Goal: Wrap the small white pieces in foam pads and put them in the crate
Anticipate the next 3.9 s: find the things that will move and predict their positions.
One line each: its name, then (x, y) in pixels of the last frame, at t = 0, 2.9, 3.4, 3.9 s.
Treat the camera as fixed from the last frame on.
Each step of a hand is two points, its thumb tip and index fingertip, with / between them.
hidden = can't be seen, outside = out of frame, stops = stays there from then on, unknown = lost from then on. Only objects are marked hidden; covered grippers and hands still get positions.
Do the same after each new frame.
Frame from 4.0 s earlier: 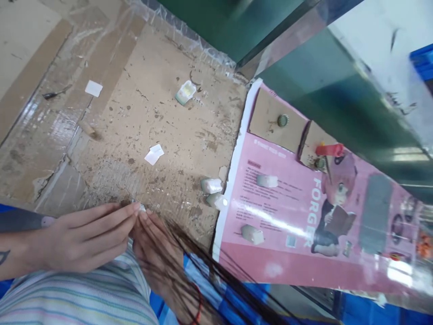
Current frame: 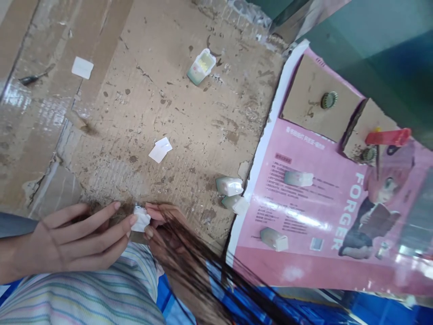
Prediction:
small white-green piece with pad: (140, 218) (128, 227) hidden hidden
left hand: (103, 232)/(126, 241) (121, 230)/(132, 224) unknown
right hand: (141, 227)/(139, 217) (121, 241)/(116, 227) unknown

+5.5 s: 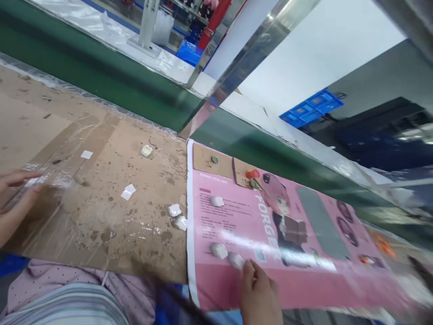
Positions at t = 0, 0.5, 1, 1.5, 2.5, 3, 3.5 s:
small white-green piece with pad: (235, 260) (230, 256) (149, 253) (126, 251) (128, 252) stops
right hand: (243, 251)/(238, 258) (220, 247)/(228, 243) (150, 259)/(159, 248) (126, 263)/(135, 244) (131, 280)/(121, 258) (135, 264)/(135, 248) (133, 257)/(133, 258)

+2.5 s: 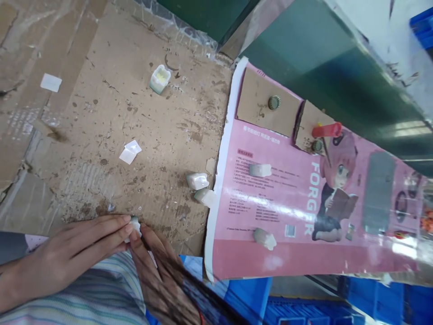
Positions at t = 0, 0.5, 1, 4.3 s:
right hand: (137, 258)/(124, 233) (142, 242)/(140, 226) (138, 237)/(138, 239) (141, 261)/(126, 233)

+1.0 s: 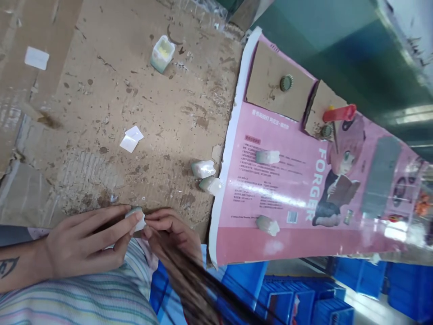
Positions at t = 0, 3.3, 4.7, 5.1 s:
right hand: (142, 227)/(142, 229) (146, 250)/(130, 223) (130, 259)/(124, 238) (136, 258)/(129, 230)

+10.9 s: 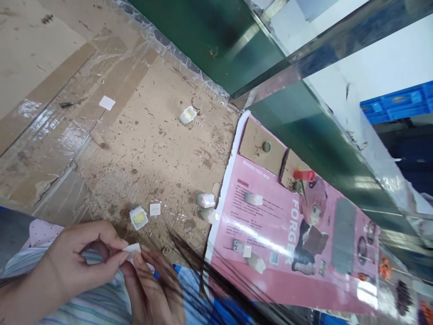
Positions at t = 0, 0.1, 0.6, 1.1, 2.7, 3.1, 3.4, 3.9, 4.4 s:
white square foam pad: (132, 250) (135, 249) (142, 227) (140, 219) (142, 214) (138, 218) stops
left hand: (122, 247)/(118, 254) (123, 246)/(121, 253) (128, 214)/(138, 203) (128, 215)/(138, 206) (116, 234)/(138, 224) (115, 231)/(137, 224) (112, 229)/(133, 228) (98, 234)/(132, 227) (109, 240)/(128, 234)
right hand: (131, 260)/(132, 253) (134, 260)/(132, 253) (143, 237)/(139, 230) (141, 232)/(137, 224) (140, 242)/(136, 220) (145, 212)/(141, 216) (145, 212)/(141, 221) (144, 210)/(142, 219) (149, 207)/(143, 220)

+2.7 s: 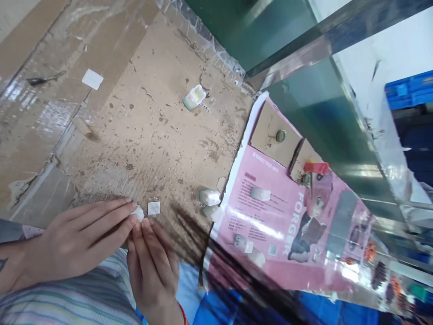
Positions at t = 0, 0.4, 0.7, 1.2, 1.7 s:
left hand: (110, 235)/(135, 224) (110, 230)/(133, 224) (105, 231)/(128, 229) (88, 239)/(127, 228) (103, 241)/(124, 233)
right hand: (136, 245)/(131, 223) (142, 213)/(137, 216) (141, 212)/(137, 222) (141, 210)/(138, 220) (145, 207)/(139, 221)

